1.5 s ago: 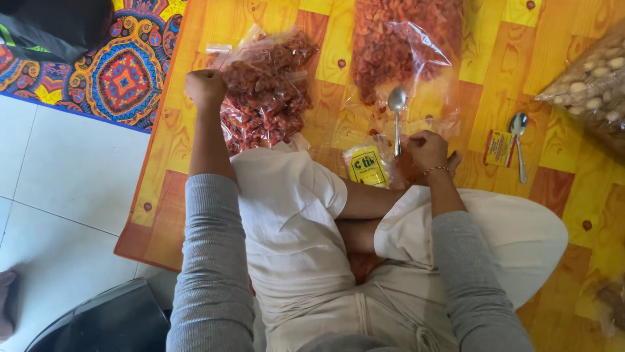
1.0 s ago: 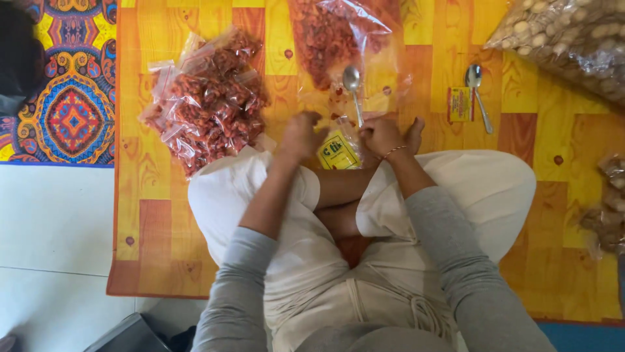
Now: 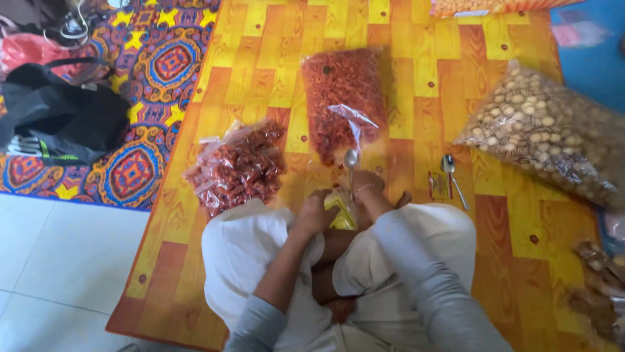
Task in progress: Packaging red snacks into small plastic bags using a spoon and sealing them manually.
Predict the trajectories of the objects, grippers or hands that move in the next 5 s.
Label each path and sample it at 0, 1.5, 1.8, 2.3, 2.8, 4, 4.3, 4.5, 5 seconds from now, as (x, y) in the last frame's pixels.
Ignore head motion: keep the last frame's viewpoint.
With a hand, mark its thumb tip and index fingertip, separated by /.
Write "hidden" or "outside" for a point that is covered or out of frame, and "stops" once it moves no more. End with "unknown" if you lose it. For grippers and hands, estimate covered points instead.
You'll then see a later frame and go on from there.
metal spoon: (352, 168) (352, 168) (352, 168) (352, 168) (352, 168) (365, 162) (390, 144) (386, 144) (378, 156)
small clear zip bag: (353, 193) (346, 178) (344, 180) (342, 181) (344, 184) (326, 166) (329, 166) stops
left hand: (337, 207)/(331, 190) (342, 169)/(342, 170) (342, 181)/(336, 183) (349, 190)/(345, 164) (348, 194)/(344, 172) (341, 172)/(326, 156) (344, 172)/(330, 156) stops
right hand: (355, 182)/(358, 184) (343, 174)/(344, 173) (349, 174)/(352, 171) (343, 176)/(347, 174) (349, 187)/(351, 184) (376, 168)/(374, 165) (394, 154)/(395, 151) (387, 150)/(391, 147) (388, 151)/(390, 151)

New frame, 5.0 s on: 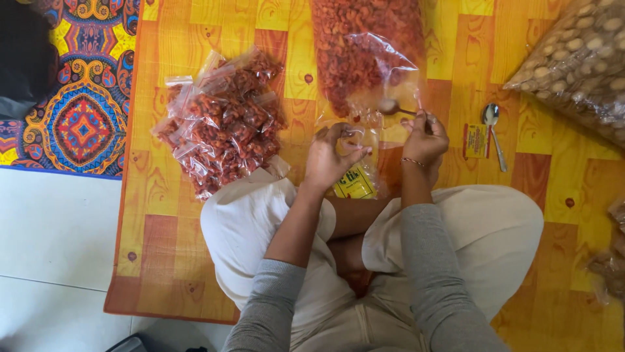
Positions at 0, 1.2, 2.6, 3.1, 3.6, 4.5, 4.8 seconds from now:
metal spoon: (403, 111) (397, 131) (385, 122) (364, 125) (396, 139) (403, 135) (386, 116)
small clear zip bag: (351, 142) (350, 147) (328, 137) (323, 135) (338, 139) (328, 137) (321, 135)
left hand: (368, 152)/(352, 129) (361, 155)/(350, 135) (344, 137)/(324, 124) (340, 138)/(320, 125) (350, 144)/(338, 129) (342, 137)/(326, 125) (335, 136)/(317, 125)
right hand: (420, 110)/(422, 109) (420, 137)/(419, 136) (401, 126)/(399, 121) (379, 129)/(379, 128) (416, 145)/(417, 143) (421, 147)/(421, 139) (399, 125)/(398, 120)

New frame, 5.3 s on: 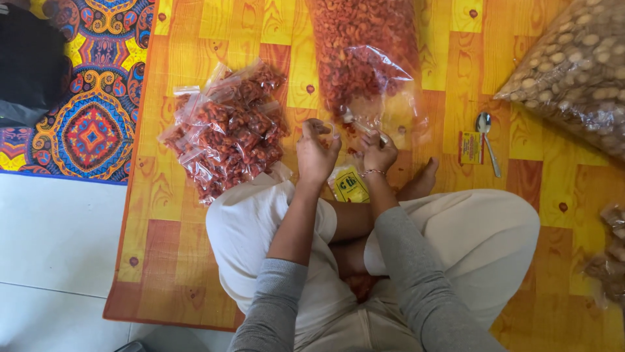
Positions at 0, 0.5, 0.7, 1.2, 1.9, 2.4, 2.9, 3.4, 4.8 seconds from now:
metal spoon: (363, 127) (376, 139) (387, 145) (403, 149) (385, 144) (375, 134) (370, 120) (369, 133) (405, 137)
small clear zip bag: (323, 135) (326, 137) (333, 138) (349, 145) (347, 140) (325, 135) (325, 134) (326, 135) (343, 140)
left hand: (338, 138)/(322, 125) (338, 139)/(322, 125) (346, 143)/(332, 128) (360, 156)/(349, 137) (365, 146)/(351, 130) (341, 136)/(321, 123) (341, 137)/(321, 124) (341, 137)/(322, 125) (358, 145)/(341, 132)
right hand: (377, 130)/(377, 128) (394, 145)/(392, 144) (407, 151)/(430, 154) (428, 148)/(425, 148) (403, 164)/(399, 158) (392, 143)/(391, 140) (386, 129)/(386, 126) (390, 141)/(389, 141) (422, 142)/(423, 139)

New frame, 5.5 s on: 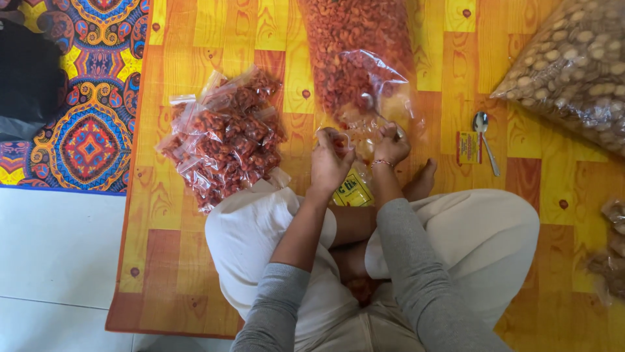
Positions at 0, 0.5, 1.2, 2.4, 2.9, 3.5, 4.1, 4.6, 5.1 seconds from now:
metal spoon: (377, 113) (355, 134) (397, 145) (405, 136) (376, 151) (378, 123) (368, 138) (356, 125) (369, 136)
small clear zip bag: (340, 144) (347, 150) (350, 152) (343, 146) (337, 146) stops
right hand: (392, 122)/(392, 120) (375, 138)/(374, 138) (423, 145)/(420, 146) (420, 140)/(420, 136) (397, 157)/(427, 157) (393, 129)/(393, 125) (391, 140)/(389, 139) (374, 126)/(375, 125) (393, 137)/(391, 137)

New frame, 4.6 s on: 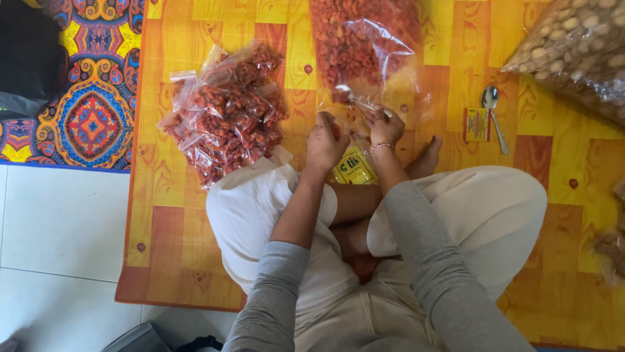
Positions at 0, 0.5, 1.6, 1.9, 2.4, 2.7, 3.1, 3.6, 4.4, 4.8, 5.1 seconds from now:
metal spoon: (359, 105) (372, 116) (407, 116) (414, 119) (378, 131) (401, 118) (381, 134) (384, 121) (380, 103) stops
small clear zip bag: (334, 128) (335, 126) (350, 125) (345, 123) (332, 119) (344, 123) (355, 128) (352, 129) (380, 132) stops
left hand: (348, 134)/(332, 120) (349, 134)/(334, 119) (370, 134)/(354, 111) (364, 130)/(345, 109) (352, 124)/(331, 106) (359, 130)/(343, 111) (371, 133)/(353, 112) (376, 137)/(353, 117) (388, 148)/(383, 122) (383, 148)/(378, 120) (388, 148)/(382, 128)
right hand: (378, 105)/(379, 104) (397, 116)/(395, 116) (434, 122)/(428, 116) (429, 119)/(430, 116) (402, 134)/(422, 131) (434, 117)/(429, 117) (401, 137)/(396, 134) (397, 128)/(396, 125) (395, 124)/(395, 118) (397, 123)/(397, 119) (394, 121)/(395, 113)

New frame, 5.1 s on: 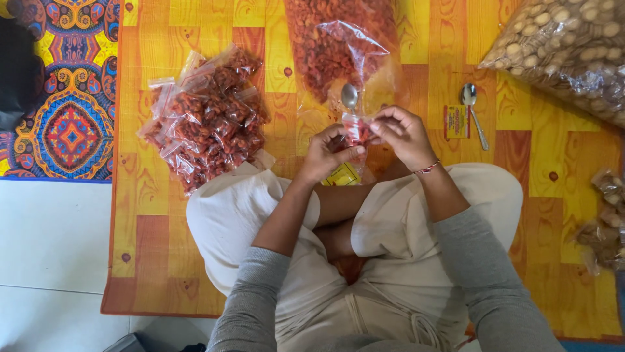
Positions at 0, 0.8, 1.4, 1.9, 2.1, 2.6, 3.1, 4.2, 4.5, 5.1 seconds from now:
small clear zip bag: (355, 132) (358, 134) (352, 139) (355, 147) (356, 147) (349, 148) (345, 136) (353, 145) stops
left hand: (366, 150)/(361, 131) (362, 145)/(360, 133) (349, 132)/(352, 130) (353, 144)/(358, 136) (354, 148)/(354, 146) (352, 146)/(355, 129) (343, 135)/(345, 127) (353, 135)/(352, 128) (352, 136)/(352, 133) (354, 136)/(353, 134)
right hand: (371, 124)/(372, 116) (372, 125)/(371, 117) (362, 129)/(364, 116) (365, 139)/(359, 129) (368, 137)/(364, 128) (358, 146)/(353, 137) (362, 114)/(363, 108) (366, 132)/(365, 127) (358, 136)/(358, 130) (358, 139)/(357, 132)

